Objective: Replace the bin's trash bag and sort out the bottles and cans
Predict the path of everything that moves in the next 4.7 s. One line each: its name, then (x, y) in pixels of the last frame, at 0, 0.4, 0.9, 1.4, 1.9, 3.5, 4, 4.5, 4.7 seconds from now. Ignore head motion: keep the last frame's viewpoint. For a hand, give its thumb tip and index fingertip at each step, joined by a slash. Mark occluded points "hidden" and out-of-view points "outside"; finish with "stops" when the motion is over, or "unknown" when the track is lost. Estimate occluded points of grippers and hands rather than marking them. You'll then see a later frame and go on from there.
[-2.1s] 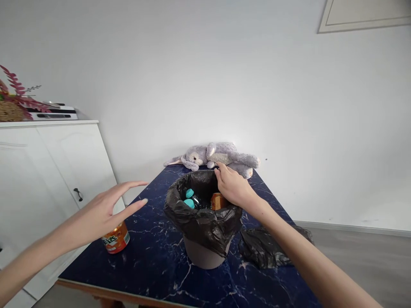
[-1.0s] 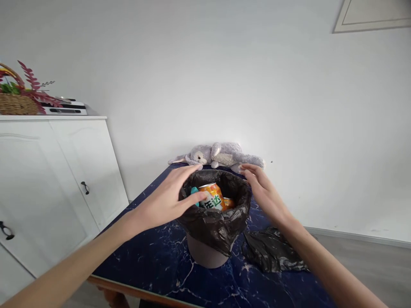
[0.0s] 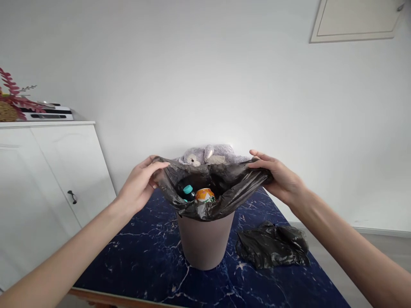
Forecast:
filled black trash bag: (211, 195) (207, 194) (210, 218) (208, 200) (204, 195) (197, 196) (199, 194) (205, 194) (203, 194)
left hand: (173, 165)/(163, 165) (143, 185)/(129, 181) (125, 225)/(131, 225) (183, 177)/(190, 176) (168, 155)/(170, 170) (202, 177)/(184, 142) (200, 184)/(204, 182) (195, 176)/(197, 176) (199, 179)/(199, 175)
right hand: (247, 166)/(248, 153) (276, 191)/(276, 179) (290, 231)/(285, 225) (245, 177)/(234, 173) (236, 141)/(231, 156) (187, 170)/(184, 178) (193, 172)/(191, 178) (222, 179)/(204, 169) (223, 178)/(204, 168)

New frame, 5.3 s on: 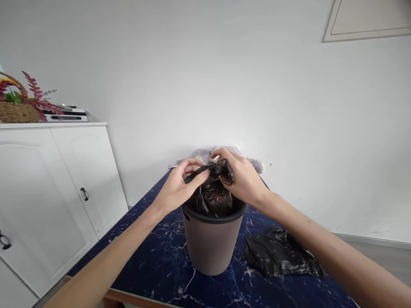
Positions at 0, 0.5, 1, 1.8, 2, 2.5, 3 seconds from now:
left hand: (210, 171)/(207, 167) (212, 166)/(213, 168) (211, 164)/(209, 172) (209, 166)/(209, 173) (202, 156)/(211, 164) (214, 166)/(209, 173) (205, 174)/(198, 178)
right hand: (223, 174)/(211, 162) (217, 163)/(215, 165) (223, 173)/(217, 167) (229, 173)/(216, 160) (229, 173)/(214, 162) (220, 181)/(209, 178) (231, 207)/(222, 200)

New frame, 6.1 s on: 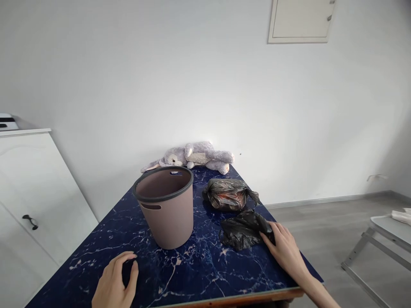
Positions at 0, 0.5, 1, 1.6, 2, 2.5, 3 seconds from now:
empty black trash bag: (246, 230) (238, 268) outside hidden hidden hidden hidden
left hand: (137, 266)/(134, 257) (173, 304)/(182, 291) outside unknown
right hand: (262, 233)/(263, 225) outside/(252, 295) unknown

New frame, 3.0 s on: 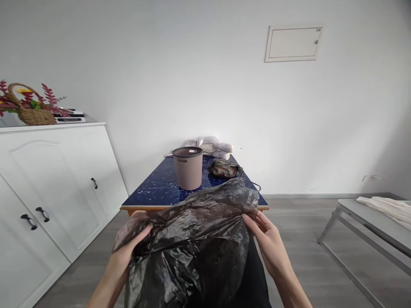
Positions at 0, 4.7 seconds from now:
mauve plastic waste bin: (189, 168) (192, 189)
left hand: (152, 224)/(147, 222) (179, 184)/(174, 182)

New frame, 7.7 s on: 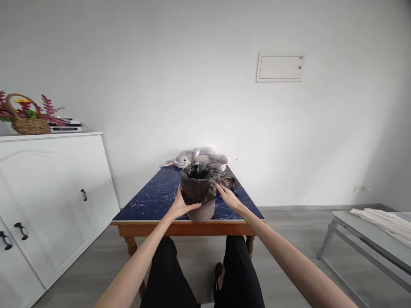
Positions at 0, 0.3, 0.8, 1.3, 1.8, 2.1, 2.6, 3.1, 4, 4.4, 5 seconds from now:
filled black trash bag: (228, 181) (228, 181) (228, 181) (228, 181) (228, 181) (228, 181) (228, 181) (228, 181) (228, 181) (228, 181) (199, 152)
empty black trash bag: (199, 183) (200, 184) (197, 183) (218, 183) (237, 175) stops
mauve plastic waste bin: (200, 194) (199, 195) (198, 194) (218, 194) (237, 188) stops
left hand: (199, 203)/(180, 183) (186, 221)/(172, 205) (176, 216)/(170, 210) (176, 216)/(171, 209) (176, 216)/(171, 208) (176, 217)/(171, 209) (177, 214)/(170, 206) (177, 206)/(171, 199) (175, 207)/(171, 200) stops

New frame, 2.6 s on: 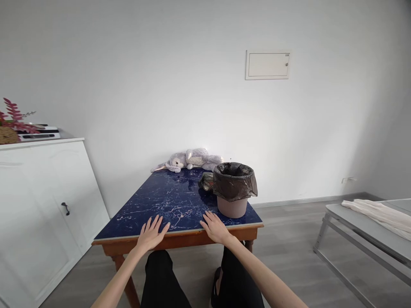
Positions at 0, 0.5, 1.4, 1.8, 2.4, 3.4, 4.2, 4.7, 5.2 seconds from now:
filled black trash bag: (207, 182) (207, 182) (207, 182) (207, 182) (207, 181) (186, 191) (178, 194) (176, 190) (181, 194)
left hand: (169, 226)/(162, 217) (169, 217)/(163, 209) (167, 218)/(162, 210) (167, 218)/(163, 210) (166, 218)/(163, 211) (179, 210)/(176, 196) (181, 200)/(183, 188) (185, 192)/(188, 182) (180, 187)/(185, 187)
right hand: (201, 223)/(200, 215) (196, 213)/(196, 206) (197, 212)/(199, 206) (197, 213)/(198, 204) (196, 189)/(200, 185) (197, 191)/(199, 185) (190, 207)/(187, 206) (186, 197)/(186, 197) (190, 201)/(190, 196)

